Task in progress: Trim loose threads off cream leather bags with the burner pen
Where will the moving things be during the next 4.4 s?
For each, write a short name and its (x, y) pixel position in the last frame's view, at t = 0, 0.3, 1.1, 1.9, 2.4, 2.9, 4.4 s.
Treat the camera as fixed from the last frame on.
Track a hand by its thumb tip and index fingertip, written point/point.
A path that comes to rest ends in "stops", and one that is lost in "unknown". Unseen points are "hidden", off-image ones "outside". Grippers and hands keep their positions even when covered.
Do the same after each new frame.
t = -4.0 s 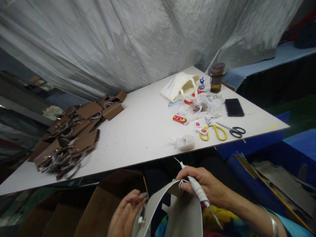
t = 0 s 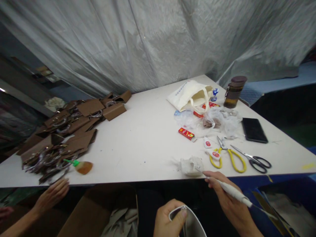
cream leather bag: (191, 224) (189, 218) (188, 218) (193, 229) (201, 234) (204, 234) (184, 226)
white burner pen: (232, 191) (217, 182) (212, 179) (220, 174) (216, 179) (217, 189) (211, 183)
left hand: (187, 210)/(187, 216) (184, 203)/(185, 211) (182, 204)/(183, 209) (186, 207)/(188, 207) (193, 211)/(197, 209) (195, 215)/(198, 219) (178, 202)/(176, 204)
right hand: (212, 178)/(206, 174) (199, 175)/(196, 175) (196, 173)/(194, 174) (203, 169)/(200, 176) (201, 181)/(203, 195) (200, 190)/(205, 205) (194, 173)/(193, 175)

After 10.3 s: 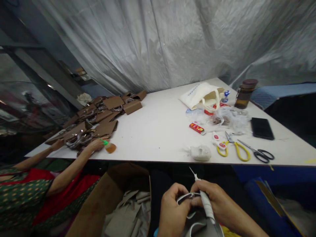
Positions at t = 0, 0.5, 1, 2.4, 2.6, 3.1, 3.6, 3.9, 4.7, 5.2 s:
cream leather bag: (198, 221) (200, 215) (202, 208) (200, 187) (200, 187) (201, 193) (203, 195) (204, 195) (205, 196) (202, 188)
white burner pen: (206, 203) (209, 200) (212, 193) (215, 156) (214, 156) (221, 157) (213, 159) (213, 159) (211, 155) (227, 157)
left hand: (190, 203)/(188, 200) (191, 199)/(191, 196) (197, 193)/(198, 190) (193, 179)/(193, 182) (193, 178)/(192, 182) (192, 181)/(194, 182) (195, 181)/(197, 182) (196, 182)/(199, 184) (196, 183)/(199, 186) (193, 178)/(193, 183)
right hand: (193, 201)/(194, 202) (196, 194)/(197, 199) (197, 187)/(199, 194) (203, 152)/(202, 154) (202, 152)/(201, 154) (205, 152)/(204, 155) (202, 160)/(203, 172) (202, 161)/(205, 174) (200, 157)/(204, 171) (211, 153)/(210, 156)

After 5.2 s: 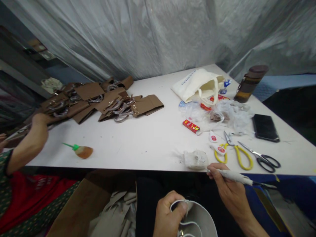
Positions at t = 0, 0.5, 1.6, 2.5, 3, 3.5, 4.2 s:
cream leather bag: (198, 221) (196, 223) (200, 234) outside outside outside outside
white burner pen: (233, 176) (216, 172) (214, 182) (214, 181) (208, 227) (215, 236) outside
left hand: (186, 205)/(186, 212) (185, 204)/(184, 210) (188, 211)/(191, 214) (191, 218)/(193, 224) (189, 218)/(189, 222) (192, 232)/(190, 229) (193, 236)/(189, 231)
right hand: (211, 169)/(208, 171) (199, 166)/(198, 167) (199, 186)/(200, 200) (197, 186)/(198, 197) (189, 224)/(189, 215) (193, 231)/(193, 232) (195, 233)/(194, 236)

